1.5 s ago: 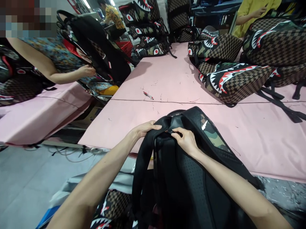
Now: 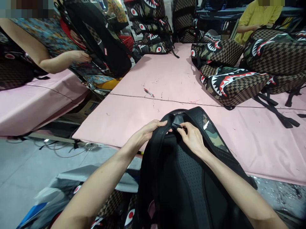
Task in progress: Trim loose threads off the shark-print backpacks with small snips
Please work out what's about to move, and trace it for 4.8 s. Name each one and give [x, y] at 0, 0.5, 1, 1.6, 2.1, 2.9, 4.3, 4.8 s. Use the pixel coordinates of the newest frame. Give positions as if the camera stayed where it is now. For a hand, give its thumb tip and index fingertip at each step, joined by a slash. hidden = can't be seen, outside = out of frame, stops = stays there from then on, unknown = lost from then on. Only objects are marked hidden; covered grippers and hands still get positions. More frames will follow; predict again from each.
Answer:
shark-print backpack with black padded back: [190, 172] [190, 172] [190, 171] [195, 179] [193, 189] [193, 178] [190, 191] [198, 205]
small black thread snips: [177, 127] [176, 128] [175, 132] [197, 143] [253, 174] [249, 176] [259, 199] [292, 211]
left hand: [168, 122]/[169, 127] [168, 123]/[169, 127] [168, 124]/[169, 128] [151, 164]/[153, 165] [140, 197]/[145, 193] [144, 194]/[145, 197] outside/[137, 225] outside
right hand: [180, 129]/[179, 125] [178, 130]/[177, 129] [177, 131]/[175, 132] [199, 145]/[199, 141] [234, 177]/[238, 162] [243, 178]/[243, 172] [248, 204]/[245, 195] [275, 205]/[261, 196]

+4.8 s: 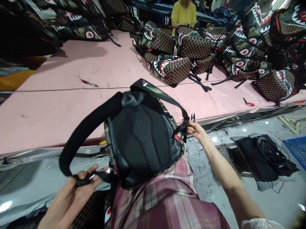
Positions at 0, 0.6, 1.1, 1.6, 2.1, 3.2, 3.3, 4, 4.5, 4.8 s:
shark-print backpack with black padded back: [143, 134] [135, 128] [138, 130] [134, 130] [136, 129] [137, 131] [139, 133] [140, 132] [147, 132] [147, 133]
small black thread snips: [193, 119] [188, 119] [186, 143] [194, 147] [203, 151] [176, 155] [178, 153] [186, 149] [182, 158] [182, 157]
left hand: [74, 172]/[82, 179] [50, 138]/[69, 139] [43, 184]/[59, 180] outside unknown
right hand: [187, 120]/[183, 120] [182, 121]/[181, 123] [178, 148]/[179, 146] unknown

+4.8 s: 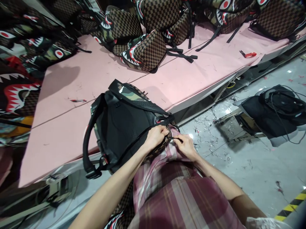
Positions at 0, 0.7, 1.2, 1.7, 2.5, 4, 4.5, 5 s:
small black thread snips: [175, 138] [180, 134] [171, 135] [175, 133] [183, 133] [178, 132] [170, 152] [172, 139]
left hand: [167, 131]/[165, 136] [168, 130]/[167, 140] [159, 145]/[156, 139] [158, 145]/[157, 139] [167, 138]/[169, 139] [163, 140]/[167, 138] [85, 166]/[86, 166] [113, 161]/[124, 160]
right hand: [174, 139]/[172, 138] [178, 136]/[176, 135] [172, 137]/[172, 135] [170, 137]/[171, 135] [180, 134]/[179, 131] [178, 136]/[178, 136] [167, 153]/[162, 148] [140, 173]/[135, 160]

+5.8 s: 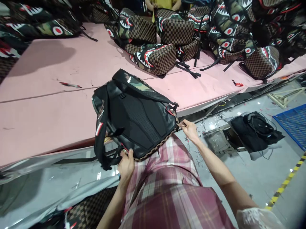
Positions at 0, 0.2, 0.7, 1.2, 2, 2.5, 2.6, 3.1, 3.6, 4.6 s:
shark-print backpack with black padded back: [135, 115] [137, 118] [141, 116] [138, 117] [134, 120] [138, 118] [137, 118] [135, 119] [136, 119] [131, 120]
small black thread snips: [183, 124] [186, 119] [181, 111] [179, 117] [179, 117] [178, 116] [177, 117] [178, 116] [178, 115] [174, 116]
left hand: [130, 150]/[126, 153] [129, 157]/[127, 165] [173, 136]/[170, 126] [165, 142]/[168, 136] [117, 158]/[114, 146] [101, 159]/[110, 155] [102, 158]/[112, 154] [106, 155]/[111, 148] [116, 145]/[116, 148] [111, 156]/[112, 161]
right hand: [181, 126]/[181, 128] [178, 120]/[179, 121] [173, 112]/[175, 116] [173, 116]/[176, 120] [173, 118]/[177, 121] [173, 118]/[178, 120] [173, 118]/[178, 120] [172, 117]/[179, 120] [172, 118]/[179, 120] [169, 119]/[173, 121]

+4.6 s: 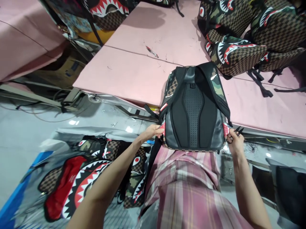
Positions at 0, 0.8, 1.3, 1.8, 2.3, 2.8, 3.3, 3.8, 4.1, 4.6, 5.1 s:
shark-print backpack with black padded back: [193, 110] [200, 112] stops
small black thread snips: [238, 131] [179, 143] [176, 142] [176, 142] [176, 142] [175, 142] [176, 140] [181, 135] [181, 137] [184, 141] [178, 142]
left hand: [165, 130]/[162, 134] [173, 135]/[170, 139] [172, 135]/[169, 139] [172, 135]/[169, 139] [172, 135]/[170, 139] [172, 135]/[169, 139] [171, 135]/[168, 139] [172, 135]/[169, 139] [171, 137]/[167, 140] [172, 143]/[174, 142] [169, 141]/[170, 143]
right hand: [229, 130]/[231, 135] [181, 146]/[180, 142] [178, 145]/[178, 144] [179, 145]/[179, 144] [179, 145]/[179, 145] [179, 145]/[179, 144] [179, 143]/[178, 141] [182, 140]/[181, 138] [185, 140]/[183, 137] [187, 143]/[187, 139] [180, 144]/[179, 141]

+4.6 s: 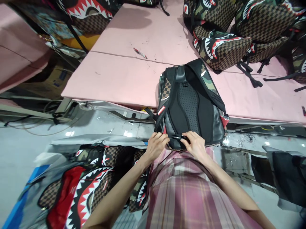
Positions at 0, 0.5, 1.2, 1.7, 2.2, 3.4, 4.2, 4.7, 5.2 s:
shark-print backpack with black padded back: [191, 107] [191, 108] [192, 108] [194, 109] [195, 111] [193, 107] [199, 108] [198, 113] [196, 110]
small black thread snips: [178, 137] [173, 140] [172, 139] [194, 124] [208, 116] hidden hidden hidden hidden
left hand: [168, 141]/[170, 140] [164, 139]/[166, 141] [165, 138]/[167, 141] [166, 119]/[170, 122] [191, 138]/[188, 138] [180, 71]/[181, 73] [190, 101]/[189, 105] [198, 94]/[198, 95] [190, 90]/[191, 93]
right hand: [182, 139]/[181, 135] [175, 141]/[174, 138] [175, 140]/[174, 139] [199, 126]/[198, 123] [210, 119]/[209, 117] unknown

